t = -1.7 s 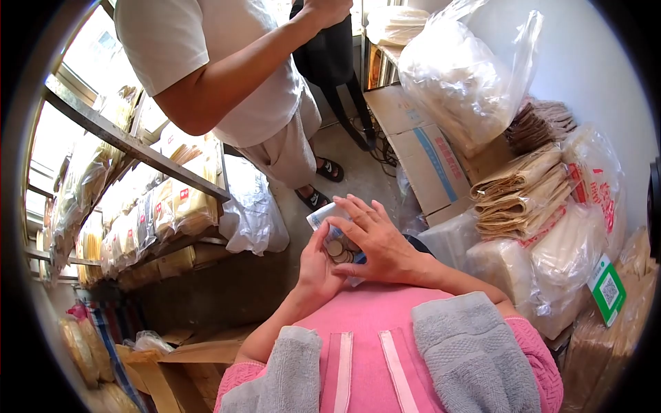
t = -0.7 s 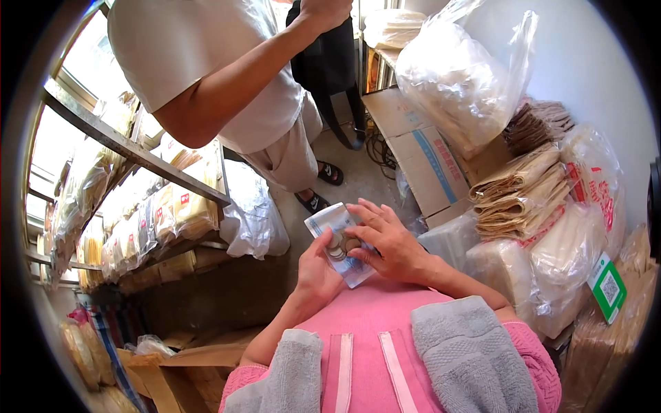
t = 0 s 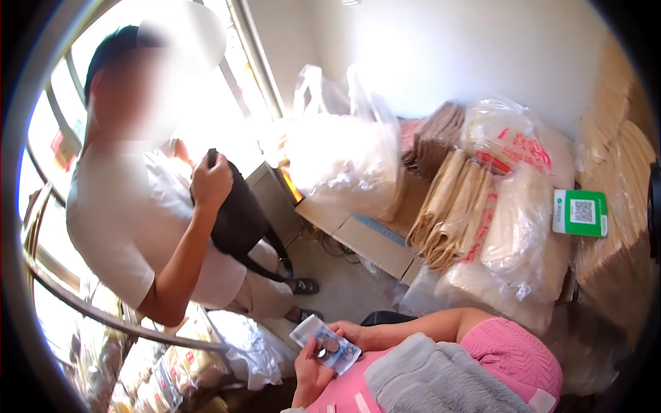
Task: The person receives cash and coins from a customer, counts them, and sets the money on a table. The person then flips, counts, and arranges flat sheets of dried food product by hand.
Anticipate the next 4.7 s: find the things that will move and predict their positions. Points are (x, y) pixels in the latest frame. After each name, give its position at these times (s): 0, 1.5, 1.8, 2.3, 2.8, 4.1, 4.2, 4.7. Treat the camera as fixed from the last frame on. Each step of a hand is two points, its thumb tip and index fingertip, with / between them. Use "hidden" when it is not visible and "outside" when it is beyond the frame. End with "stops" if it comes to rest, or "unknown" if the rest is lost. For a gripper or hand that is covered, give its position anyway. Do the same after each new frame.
blue banknote with coins: (325, 345) (322, 352) (323, 352) (336, 351) (348, 350) hidden hidden hidden
folded green banknotes: hidden (276, 282) (290, 286) (290, 269) (368, 290) hidden hidden hidden
right hand: (320, 333)/(313, 338) (321, 253)/(303, 256) (324, 272)/(313, 261) (326, 270)/(311, 255) (368, 300)/(360, 276) unknown

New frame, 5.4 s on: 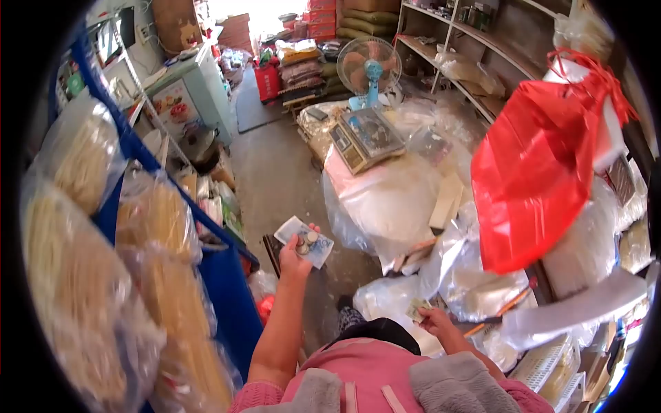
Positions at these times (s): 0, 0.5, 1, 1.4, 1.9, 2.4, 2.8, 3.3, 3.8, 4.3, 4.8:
blue banknote with coins: (304, 242) (291, 165) (308, 115) (313, 103) (324, 108) (327, 109) (337, 114) (332, 110) (339, 107) hidden hidden
folded green banknotes: (418, 310) (388, 184) (360, 113) (347, 104) (348, 113) (347, 97) (347, 97) (347, 97) (347, 97) hidden hidden
orange-brown banknote: hidden hidden (340, 111) (340, 111) (340, 120) (343, 113) (355, 115) (350, 120) (350, 120) hidden hidden
left hand: (294, 234)/(304, 225) (285, 158)/(294, 155) (306, 111)/(312, 114) (313, 100)/(317, 104) (324, 106)/(327, 108) (328, 107)/(330, 109) (337, 113)/(338, 113) (333, 110)/(334, 110) (336, 113)/(333, 108) (348, 188)/(349, 187) (398, 274)/(398, 275)
right hand: (420, 308)/(417, 303) (390, 184)/(389, 183) (362, 113)/(362, 115) (349, 105)/(350, 106) (349, 118)/(354, 120) (352, 106)/(351, 107) (351, 109)/(351, 110) (348, 103)/(348, 105) (366, 134)/(366, 138) (371, 297)/(371, 300) (382, 396)/(382, 394)

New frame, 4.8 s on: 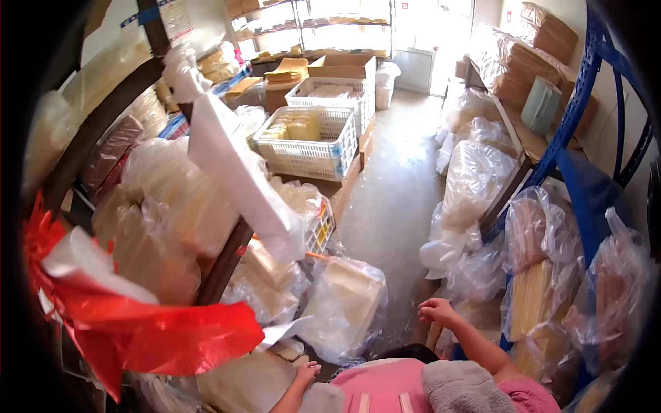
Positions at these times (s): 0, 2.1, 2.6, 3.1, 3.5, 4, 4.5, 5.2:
left hand: (319, 367)/(317, 363) (375, 104)/(375, 105) (368, 46)/(369, 46) (361, 56)/(359, 58) (333, 50)/(330, 52) (289, 50)/(288, 54) (259, 76)/(260, 79) (249, 69)/(246, 73)
right hand: (421, 308)/(418, 307) (407, 5)/(408, 3) (382, 12)/(382, 10) (358, 29)/(356, 29) (327, 28)/(325, 28) (294, 46)/(294, 47) (264, 56)/(264, 58) (243, 68)/(240, 71)

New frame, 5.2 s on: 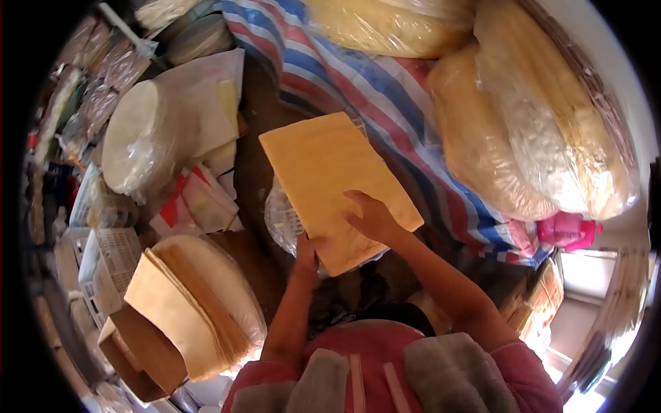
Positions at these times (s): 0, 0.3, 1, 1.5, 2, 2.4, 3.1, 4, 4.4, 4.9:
stack of rectangular dried tofu sheets: (339, 191) (313, 190) (339, 196) (345, 197) (339, 198) (343, 198) (343, 199) (339, 194) stops
left hand: (325, 242)/(326, 222) (334, 247)/(323, 232) (354, 234)/(343, 223) (359, 229)/(338, 210) (364, 231)/(344, 209) (360, 231)/(344, 207) (351, 171)/(321, 163) (356, 160)/(331, 147) (357, 181)/(310, 146) (363, 195)/(319, 167)
right hand: (345, 212)/(348, 192) (331, 221)/(334, 200) (371, 207)/(361, 204) (368, 205)/(374, 193) (368, 207)/(365, 196) (374, 199)/(365, 198) (363, 143)/(359, 156) (350, 141)/(350, 145) (367, 174)/(363, 164) (359, 177)/(359, 161)

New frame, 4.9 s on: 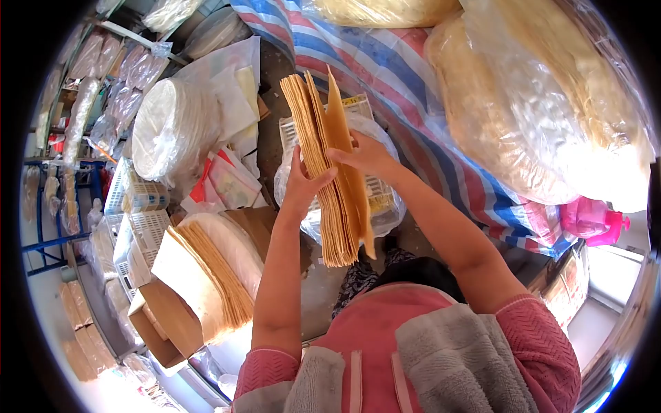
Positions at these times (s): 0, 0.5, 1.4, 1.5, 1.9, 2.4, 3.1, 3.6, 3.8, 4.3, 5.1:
left hand: (334, 170)/(300, 145) (335, 167)/(314, 143) (335, 183)/(317, 157) (339, 182)/(322, 158) (335, 182)/(323, 161) (335, 178)/(322, 160) (334, 178)/(320, 154) (320, 144)/(293, 136) (320, 142)/(298, 138) (320, 144)/(310, 142) (337, 167)/(298, 144)
right hand: (332, 153)/(341, 137) (330, 149)/(341, 134) (347, 157)/(367, 128) (333, 163)/(355, 132) (335, 160)/(345, 135) (323, 154)/(349, 126) (327, 144)/(346, 120) (333, 129)/(336, 123) (335, 133)/(341, 125) (327, 187)/(342, 141) (345, 177)/(353, 148)

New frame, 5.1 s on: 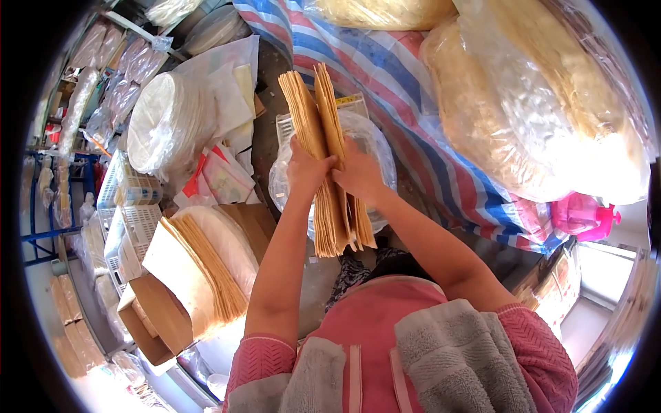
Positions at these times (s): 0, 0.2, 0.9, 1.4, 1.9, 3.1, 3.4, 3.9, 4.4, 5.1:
left hand: (334, 157)/(297, 134) (334, 155)/(303, 137) (332, 174)/(308, 146) (330, 173)/(309, 146) (327, 172)/(309, 149) (318, 164)/(308, 146) (306, 117)/(303, 111) (305, 111)/(295, 97) (304, 116)/(297, 98) (312, 120)/(288, 97)
right hand: (342, 167)/(350, 139) (341, 163)/(346, 148) (347, 158)/(354, 138) (327, 160)/(341, 135) (332, 179)/(344, 138) (319, 145)/(330, 123) (301, 98)/(319, 92) (311, 91)/(317, 82) (306, 95)/(319, 97) (313, 107)/(327, 95)

